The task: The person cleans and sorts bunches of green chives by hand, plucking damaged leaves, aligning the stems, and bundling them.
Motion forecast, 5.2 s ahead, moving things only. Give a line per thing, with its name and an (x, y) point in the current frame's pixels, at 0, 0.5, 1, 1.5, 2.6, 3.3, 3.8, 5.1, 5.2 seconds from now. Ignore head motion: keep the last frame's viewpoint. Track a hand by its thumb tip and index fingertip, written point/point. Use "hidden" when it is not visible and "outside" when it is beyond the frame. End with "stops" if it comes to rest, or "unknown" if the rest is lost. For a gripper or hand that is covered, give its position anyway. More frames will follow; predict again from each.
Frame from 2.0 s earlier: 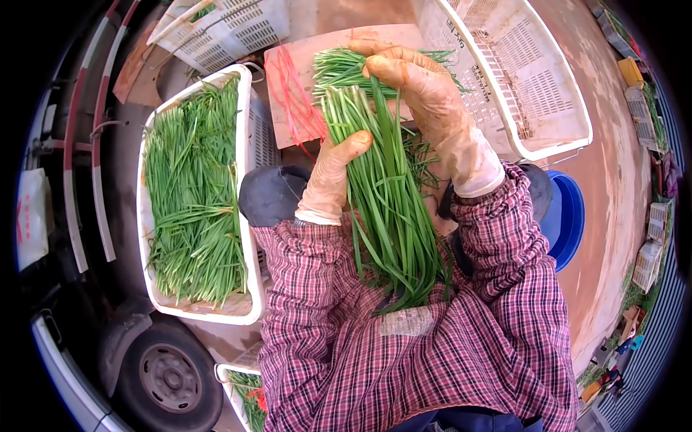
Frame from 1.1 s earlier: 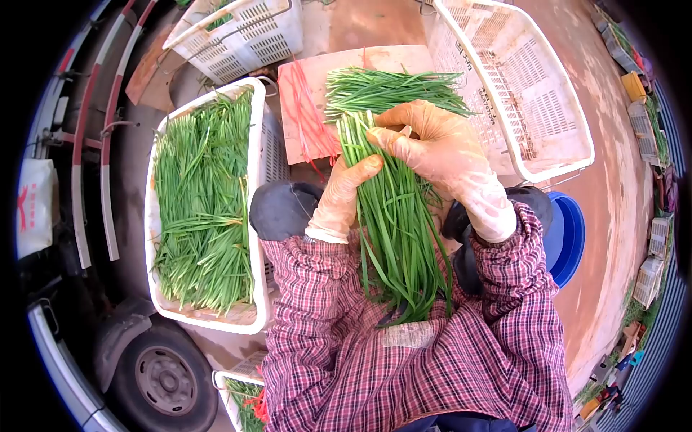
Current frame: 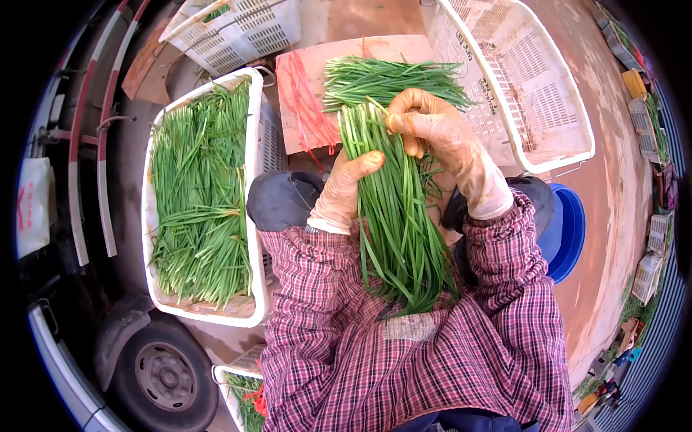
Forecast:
bunch of green chives: (391, 203) (388, 203) (392, 208) (393, 207) (405, 202) (400, 203) (396, 200) (408, 181) (406, 177)
left hand: (377, 157)/(390, 134) (369, 154)/(380, 127) (354, 151)/(379, 142) (356, 154)/(384, 148) (393, 162)/(405, 153) (383, 161)/(394, 129) (373, 156)/(382, 135) (394, 128)/(392, 104) (388, 124)/(385, 101)
right hand: (391, 120)/(393, 123) (451, 93)/(450, 87) (376, 154)/(372, 134) (376, 149)/(386, 140) (400, 135)/(394, 145) (437, 160)/(402, 167) (400, 171)/(402, 150) (416, 139)/(411, 116) (413, 134)/(404, 115)

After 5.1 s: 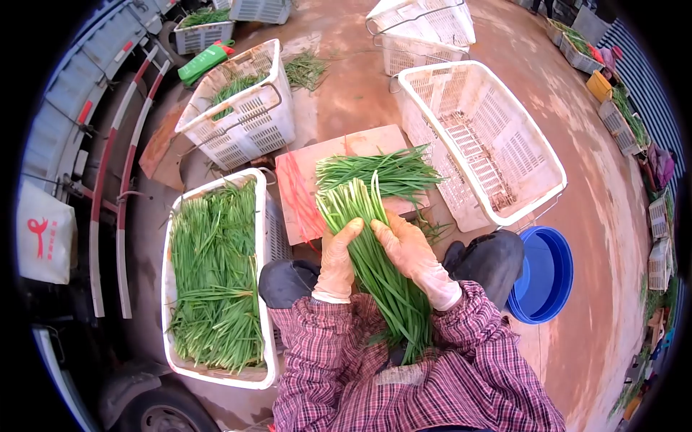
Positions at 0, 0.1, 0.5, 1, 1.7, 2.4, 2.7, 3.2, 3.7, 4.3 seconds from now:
bunch of green chives: (376, 259) (374, 257) (375, 257) (383, 256) (392, 230) (393, 236) (393, 237) (405, 229) (408, 230) (414, 235)
left hand: (358, 222)/(358, 202) (354, 219)/(354, 200) (352, 221)/(344, 197) (361, 215)/(367, 197) (366, 224)/(349, 214) (362, 221)/(362, 215) (342, 214)/(342, 203) (277, 208)/(279, 197) (373, 205)/(368, 187) (401, 223)/(392, 197)
right hand: (378, 227)/(375, 209) (373, 224)/(369, 209) (359, 267)/(365, 203) (367, 279)/(369, 211) (379, 241)/(399, 192) (386, 246)/(407, 198) (385, 246)/(403, 198) (393, 240)/(403, 202) (395, 246)/(395, 207) (394, 243)/(402, 201)

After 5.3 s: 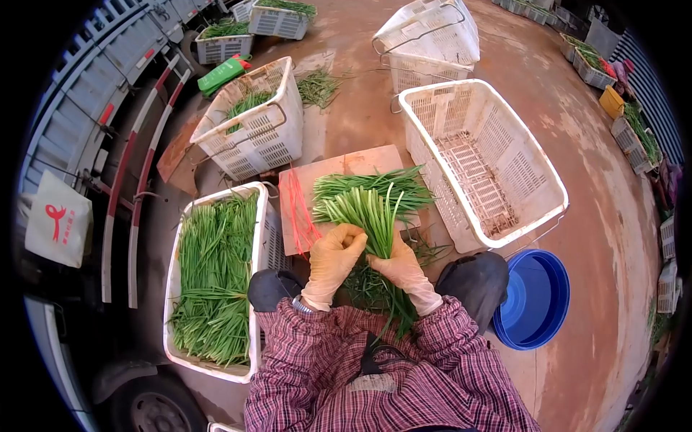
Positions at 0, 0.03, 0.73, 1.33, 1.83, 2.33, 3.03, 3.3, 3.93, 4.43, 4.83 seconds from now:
bunch of green chives: (381, 246) (380, 247) (376, 248) (376, 245) (376, 245) (378, 238) (333, 259) (319, 267) (320, 283) (333, 292) (334, 294)
left hand: (361, 236)/(360, 236) (361, 237)/(360, 237) (357, 230)/(351, 227) (355, 231)/(349, 227) (359, 239)/(355, 241) (360, 251)/(339, 234) (330, 244)/(333, 231) (303, 247)/(318, 233) (291, 261)/(313, 230) (314, 275)/(349, 256) (315, 276)/(339, 240)
right hand: (369, 257)/(380, 221) (369, 256)/(380, 220) (369, 258)/(380, 220) (370, 257)/(384, 216) (369, 256)/(384, 215) (368, 248)/(382, 214) (335, 273)/(334, 234) (324, 288)/(326, 248) (316, 250)/(316, 234) (284, 240)/(282, 220) (310, 193)/(325, 169)

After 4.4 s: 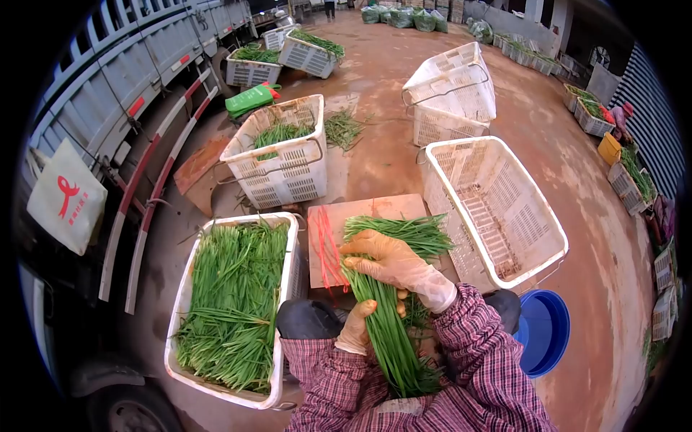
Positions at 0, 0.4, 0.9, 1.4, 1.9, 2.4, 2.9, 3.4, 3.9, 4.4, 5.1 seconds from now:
bunch of green chives: (384, 319) (387, 319) (408, 277) (367, 281) (370, 289) (408, 288) (400, 305) (389, 306) (393, 315) (399, 316) (402, 314)
left hand: (371, 301)/(397, 287) (375, 301)/(391, 272) (399, 276)/(399, 230) (367, 286)/(360, 253) (360, 289)/(366, 258) (379, 286)/(379, 255) (392, 299)/(407, 267) (381, 293)/(388, 268) (389, 301)/(391, 275) (396, 306)/(404, 281) (404, 327)/(419, 294)
right hand: (350, 267)/(344, 249) (384, 227)/(386, 208) (412, 316)/(426, 244) (378, 311)/(392, 257) (384, 314)/(389, 271) (408, 316)/(391, 296) (409, 319)/(393, 326) (415, 280)/(411, 260) (375, 288)/(375, 280) (385, 270)/(385, 244) (388, 277)/(375, 274)

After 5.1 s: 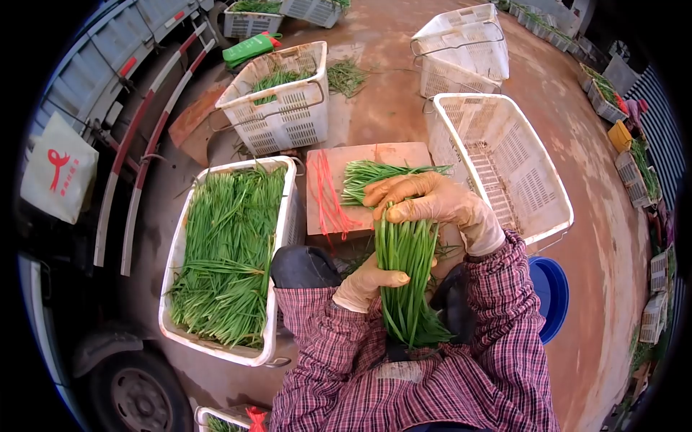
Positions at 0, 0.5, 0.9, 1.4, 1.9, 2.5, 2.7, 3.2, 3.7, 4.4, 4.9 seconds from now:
bunch of green chives: (407, 265) (407, 270) (390, 267) (388, 264) (390, 262) (390, 263) (393, 264) (386, 265) (385, 262) (383, 258) (369, 246)
left hand: (407, 280)/(424, 244) (400, 275)/(425, 245) (381, 255)/(402, 233) (374, 251)/(392, 222) (373, 250)/(400, 226) (383, 251)/(397, 225) (385, 249)/(397, 225) (377, 249)/(389, 226) (372, 243)/(384, 216) (369, 233)/(387, 216) (321, 213)/(340, 201)
right hand: (394, 219)/(379, 217) (391, 209)/(380, 206) (511, 106)/(496, 102) (418, 201)/(410, 199) (393, 191)/(395, 197) (391, 180)/(389, 170) (381, 190)/(379, 179) (476, 102)/(470, 98) (416, 175)/(415, 179) (372, 185)/(366, 185) (419, 215)/(412, 214)

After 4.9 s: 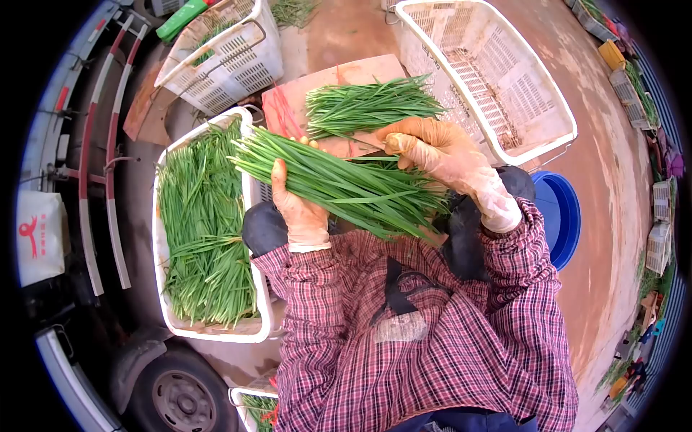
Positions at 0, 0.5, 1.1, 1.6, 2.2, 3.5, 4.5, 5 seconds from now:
bunch of green chives: (341, 187) (341, 186) (346, 185) (340, 186) (345, 187) (353, 197) (348, 192) (344, 194)
left hand: (273, 163)/(294, 141) (270, 166)/(289, 145) (288, 168)/(307, 144) (321, 164)/(322, 148) (329, 170)/(329, 155) (296, 173)/(305, 144) (329, 171)/(333, 152) (348, 169)/(338, 150)
right hand: (390, 141)/(383, 140) (417, 223)/(419, 208) (459, 161)/(450, 158) (495, 115)/(461, 121) (368, 109)/(353, 118) (443, 162)/(437, 158) (349, 166)/(344, 157) (330, 167)/(327, 152)

